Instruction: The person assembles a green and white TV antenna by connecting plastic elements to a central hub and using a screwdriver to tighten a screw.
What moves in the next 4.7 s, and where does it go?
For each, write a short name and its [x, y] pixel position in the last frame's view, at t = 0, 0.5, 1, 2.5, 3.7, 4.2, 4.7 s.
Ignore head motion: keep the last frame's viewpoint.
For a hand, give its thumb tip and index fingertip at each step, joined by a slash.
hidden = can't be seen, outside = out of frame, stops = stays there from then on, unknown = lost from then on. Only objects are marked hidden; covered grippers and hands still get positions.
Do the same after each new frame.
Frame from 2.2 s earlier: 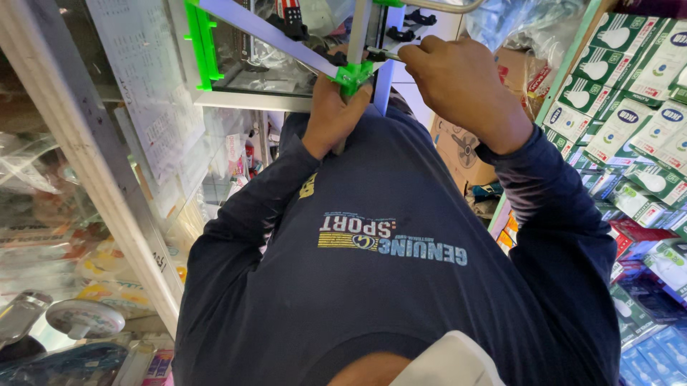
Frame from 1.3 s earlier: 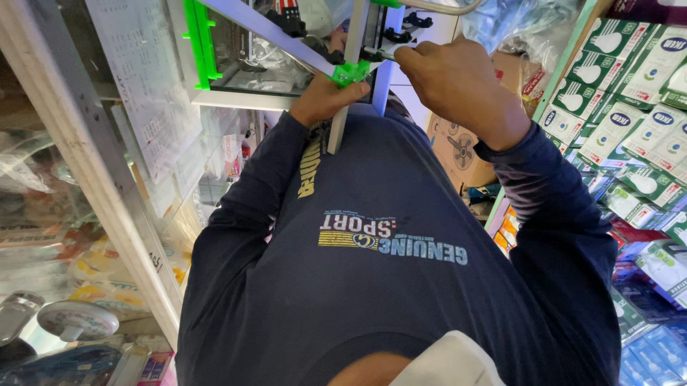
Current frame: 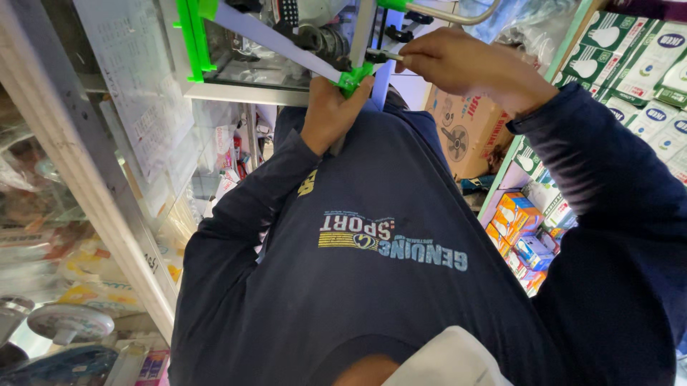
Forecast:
green and white TV antenna: [357, 48] [358, 50] [360, 48] [358, 49] [362, 50] [334, 42] [292, 34]
short aluminium rod: [394, 57] [398, 57] [398, 58] [398, 61] [410, 63] [405, 39] hidden
left hand: [370, 80]/[366, 76] [371, 81]/[368, 77] [373, 81]/[370, 75] [371, 77]/[370, 71] [374, 78]/[369, 77] [355, 66]/[353, 53] [315, 39]/[314, 44]
right hand: [406, 61]/[402, 60] [420, 72]/[421, 64] [411, 66]/[417, 67] [405, 72]/[420, 71] [479, 37]/[469, 41] [379, 89]/[380, 78] [307, 80]/[307, 61]

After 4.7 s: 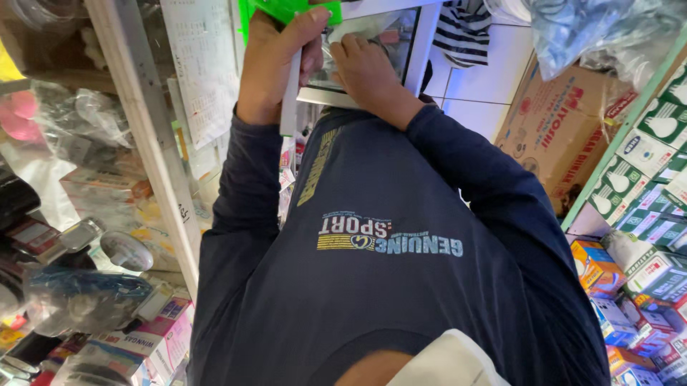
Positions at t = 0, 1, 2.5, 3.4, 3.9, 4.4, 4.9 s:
green and white TV antenna: [301, 11] [307, 22] [321, 9] [339, 0] [330, 1] [303, 22] [294, 22]
short aluminium rod: hidden hidden [365, 45] [379, 56] [364, 61] [358, 49] [351, 48]
short aluminium rod: hidden outside [373, 14] outside outside outside [363, 40]
left hand: [319, 14]/[322, 21] [325, 40]/[324, 32] [370, 60]/[357, 30] [363, 56]/[369, 43] [345, 69]/[341, 52] [334, 59]/[340, 48] [327, 51]/[322, 32]
right hand: [336, 74]/[336, 56] [481, 13]/[468, 19] [370, 40]/[371, 24] outside outside outside [388, 61]/[379, 38]

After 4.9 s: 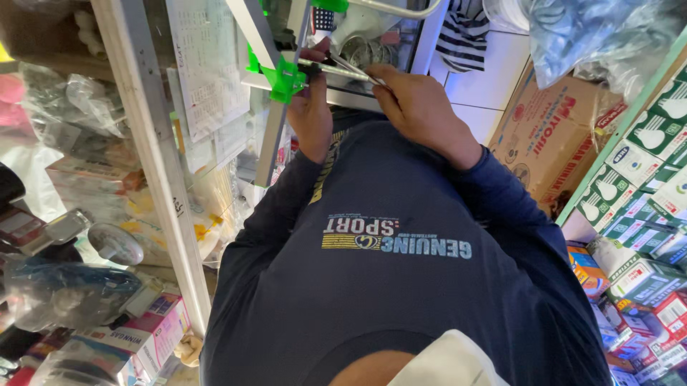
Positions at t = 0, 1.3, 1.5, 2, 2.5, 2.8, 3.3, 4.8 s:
green and white TV antenna: [292, 45] [304, 59] [303, 58] [309, 56] [305, 58] [303, 56] [304, 53] [315, 55]
short aluminium rod: [343, 73] [350, 77] [351, 76] [356, 78] [350, 81] [347, 81] [346, 86] [350, 97]
short aluminium rod: [354, 69] [352, 71] [352, 71] [353, 70] [350, 72] [348, 68] [349, 53] [359, 60]
left hand: [321, 73]/[318, 56] [331, 82]/[325, 80] [331, 81]/[327, 82] [333, 81]/[328, 88] [331, 86]/[329, 89] [329, 85]/[327, 89] [334, 80]/[328, 68] [345, 77]/[334, 66]
right hand: [375, 89]/[369, 68] [370, 81]/[361, 68] [371, 79]/[367, 70] [372, 85]/[366, 70] [370, 87]/[363, 72] [363, 76]/[359, 77] [370, 73]/[361, 53] [374, 64]/[367, 77]

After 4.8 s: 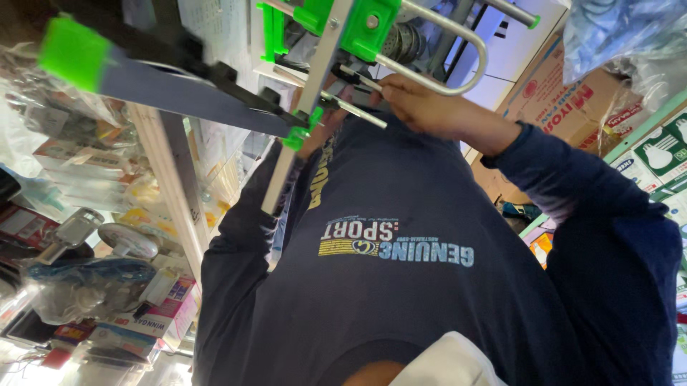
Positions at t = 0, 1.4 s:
left hand: [352, 90]/[341, 79] [337, 79]/[330, 82]
right hand: [386, 90]/[377, 99] [370, 92]/[359, 101]

